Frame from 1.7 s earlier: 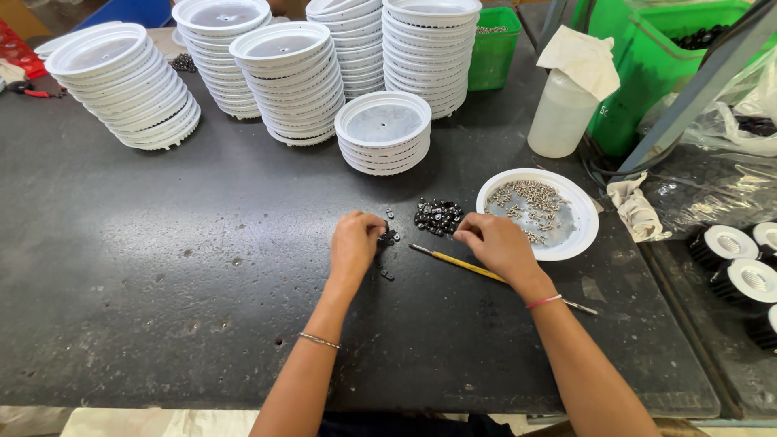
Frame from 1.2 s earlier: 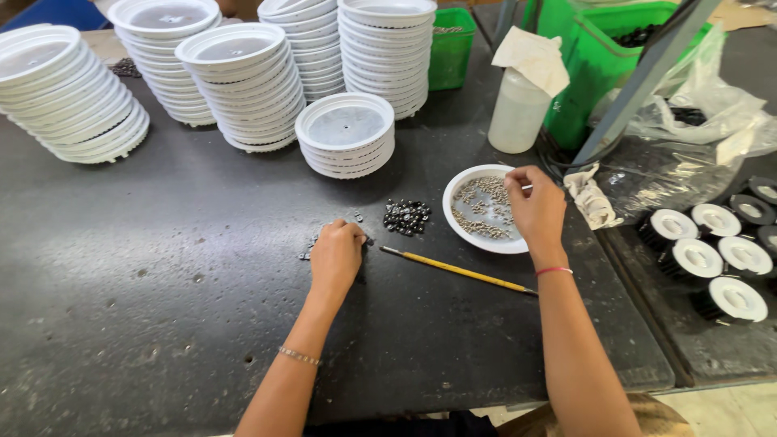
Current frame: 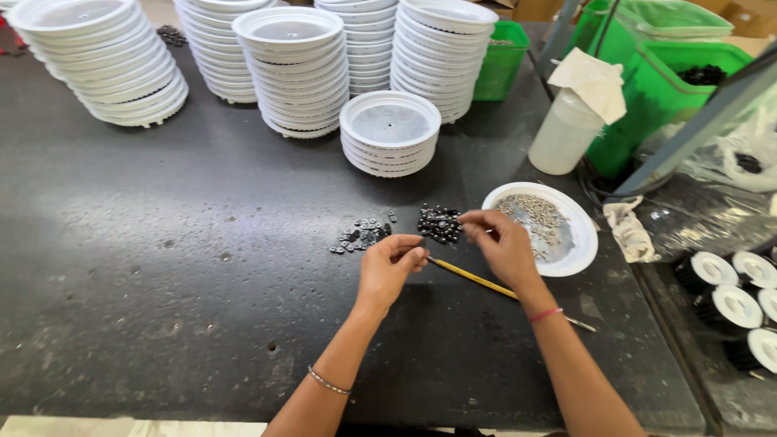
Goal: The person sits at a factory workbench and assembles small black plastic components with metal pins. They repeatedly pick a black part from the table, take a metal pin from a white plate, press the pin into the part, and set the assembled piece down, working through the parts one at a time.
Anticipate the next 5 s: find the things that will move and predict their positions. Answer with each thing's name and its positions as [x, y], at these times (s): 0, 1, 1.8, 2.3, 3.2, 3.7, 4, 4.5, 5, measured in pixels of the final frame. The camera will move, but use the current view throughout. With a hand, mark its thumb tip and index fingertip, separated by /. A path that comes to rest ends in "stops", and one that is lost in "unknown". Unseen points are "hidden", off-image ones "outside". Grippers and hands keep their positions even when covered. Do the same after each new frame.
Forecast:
small black plastic part: [422, 243] [429, 247] [424, 236] [428, 243] [430, 240] [434, 241] [439, 245] [441, 253] hidden
small metal pin: [459, 221] [431, 246] hidden hidden hidden hidden hidden hidden hidden
left hand: [420, 250]/[421, 240] [423, 255]/[422, 246] [423, 239]/[416, 237] [423, 231]/[428, 231] [429, 247]/[426, 242] [434, 250]/[430, 246] [439, 251]/[434, 247] [438, 259]/[434, 252] [374, 230]/[374, 223]
right hand: [469, 227]/[466, 222] [436, 251]/[433, 241] [533, 228]/[535, 222] [527, 231]/[525, 225] [439, 242]/[444, 234] [443, 241]/[441, 232] [451, 242]/[443, 239] [448, 252]/[448, 250] [477, 220]/[472, 214]

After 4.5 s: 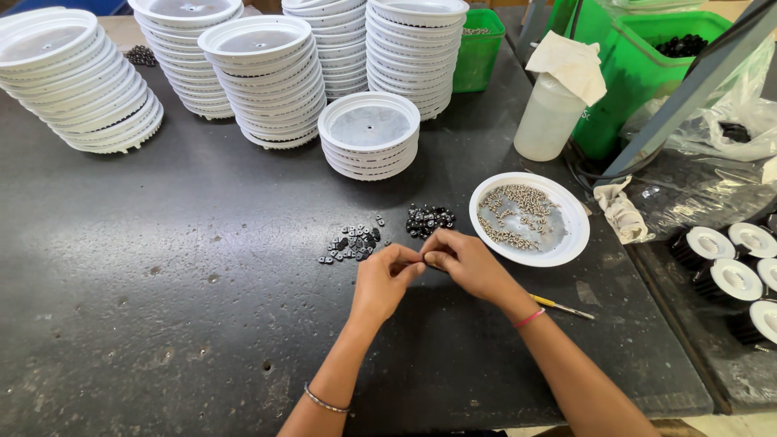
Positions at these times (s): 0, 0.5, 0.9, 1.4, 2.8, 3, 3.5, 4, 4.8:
small black plastic part: hidden hidden hidden [399, 244] [403, 248] [405, 247] [408, 252] [414, 254] [398, 239]
small metal pin: hidden hidden hidden hidden [433, 230] [412, 247] [411, 252] [416, 253] hidden
left hand: [421, 266]/[417, 259] [354, 241]/[353, 234] [388, 255]/[393, 244] [392, 245]/[393, 242] [402, 255]/[399, 244] [401, 255]/[398, 247] [404, 258]/[401, 251] [408, 259]/[406, 251] [397, 240]/[393, 238]
right hand: [431, 257]/[431, 255] [458, 221]/[452, 215] [485, 210]/[480, 204] [542, 196]/[542, 190] [445, 230]/[438, 225] [423, 249]/[420, 243] [416, 255]/[417, 249] [422, 256]/[417, 251] [499, 220]/[496, 212]

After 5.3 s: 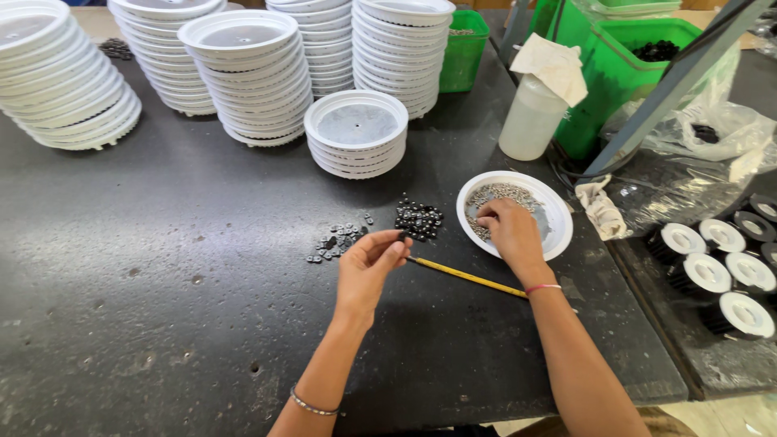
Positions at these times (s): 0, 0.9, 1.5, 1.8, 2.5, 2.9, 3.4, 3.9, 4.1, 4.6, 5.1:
small black plastic part: hidden hidden hidden hidden hidden [368, 249] [389, 241] [394, 248] [392, 246] [400, 247] [404, 252]
small metal pin: hidden hidden hidden hidden hidden hidden hidden hidden [465, 208] [403, 248] [405, 252]
left hand: [399, 246]/[400, 233] [399, 250]/[399, 243] [403, 257]/[401, 249] [400, 258]/[398, 249] [363, 251]/[367, 228] [367, 250]/[367, 244] [387, 246]/[383, 239] [394, 255]/[392, 242] [391, 253]/[388, 242] [397, 254]/[392, 246] [398, 257]/[396, 252]
right hand: [481, 219]/[483, 213] [413, 248]/[416, 241] [414, 250]/[411, 244] [411, 252]/[410, 248] [447, 224]/[445, 218] [530, 193]/[530, 187] [493, 222]/[492, 216] [487, 218]/[487, 214] [469, 212]/[468, 205] [411, 248]/[410, 244] [409, 254]/[410, 246]

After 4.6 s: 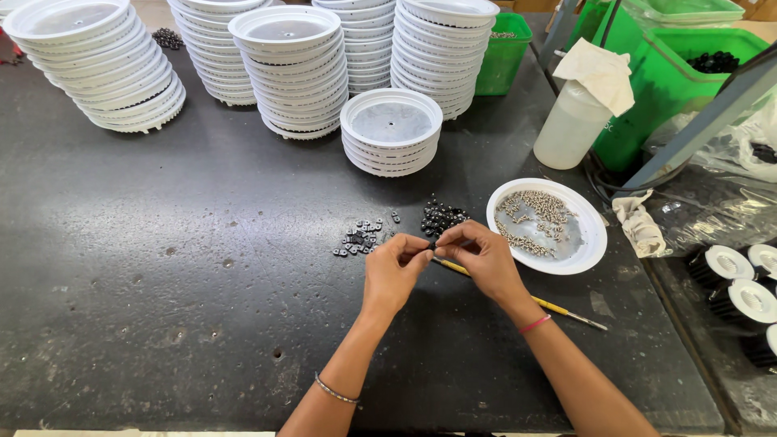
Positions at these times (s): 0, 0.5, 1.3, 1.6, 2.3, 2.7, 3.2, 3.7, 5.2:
small black plastic part: [432, 246] [436, 252] [440, 237] [431, 236] [414, 231] [418, 234] [419, 232] [441, 239] [443, 248]
small metal pin: hidden hidden hidden hidden [500, 212] [480, 216] [466, 224] [447, 237] [444, 247]
left hand: [429, 253]/[424, 245] [430, 256]/[428, 250] [439, 244]/[436, 237] [422, 236]/[420, 233] [411, 234]/[419, 232] [417, 237]/[422, 236] [417, 237]/[422, 233] [438, 247]/[438, 244] [443, 257]/[442, 255]
right hand: [444, 249]/[443, 244] [441, 254]/[442, 246] [483, 226]/[481, 216] [520, 225]/[521, 217] [508, 210]/[508, 209] [487, 219]/[483, 215] [472, 227]/[471, 225] [454, 237]/[453, 237] [450, 247]/[450, 247]

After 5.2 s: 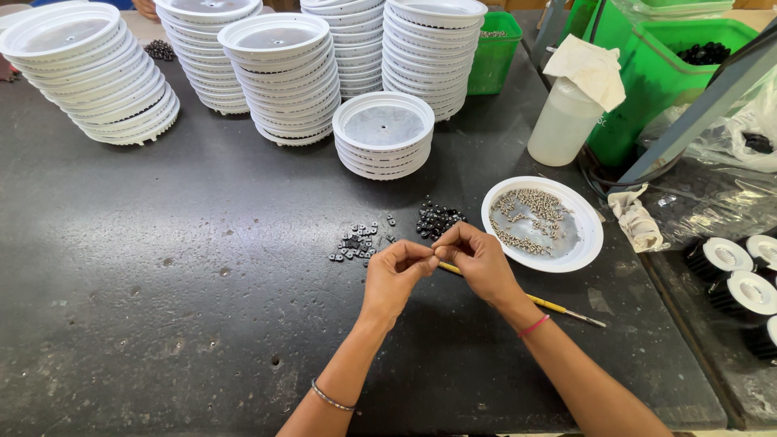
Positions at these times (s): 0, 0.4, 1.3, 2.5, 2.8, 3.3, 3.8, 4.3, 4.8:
small metal pin: hidden hidden hidden hidden [450, 232] [421, 248] [425, 247] [434, 244] hidden
left hand: [434, 260]/[433, 258] [427, 260]/[421, 256] [379, 255]/[378, 246] [418, 254]/[415, 238] [416, 254]/[414, 244] [415, 254]/[413, 245] [420, 255]/[417, 248] [430, 252]/[427, 243] [414, 242]/[408, 237]
right hand: [441, 250]/[441, 250] [436, 256]/[438, 258] [497, 209]/[494, 207] [521, 216]/[522, 214] [456, 233]/[458, 227] [427, 250]/[430, 243] [432, 247]/[429, 238] [444, 244]/[437, 236] [514, 223]/[508, 217]

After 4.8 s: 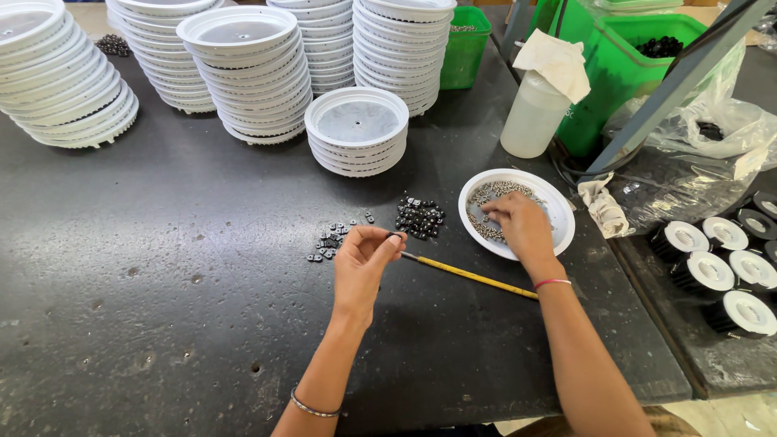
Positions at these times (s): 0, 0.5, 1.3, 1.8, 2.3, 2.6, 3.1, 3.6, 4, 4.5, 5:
small black plastic part: [395, 234] [399, 232] [405, 239] [407, 244] [406, 248] [422, 243] hidden hidden hidden hidden hidden
small black plastic part: hidden hidden hidden hidden hidden hidden hidden hidden hidden [350, 258] [394, 242]
left hand: [394, 238]/[387, 234] [397, 239]/[395, 232] [402, 248]/[399, 241] [402, 250]/[402, 243] [402, 254]/[400, 249] [372, 242]/[367, 232] [337, 234]/[336, 229] [338, 248]/[336, 246] [338, 255]/[349, 244] [350, 258]/[347, 254] [395, 247]/[388, 244]
right hand: [491, 215]/[485, 209] [487, 217]/[488, 213] [415, 244]/[417, 238] [414, 248]/[416, 243] [414, 251]/[411, 245] [429, 244]/[428, 240] [457, 213]/[455, 209] [467, 210]/[464, 205] [468, 211]/[465, 206] [537, 183]/[536, 178] [509, 211]/[509, 199]

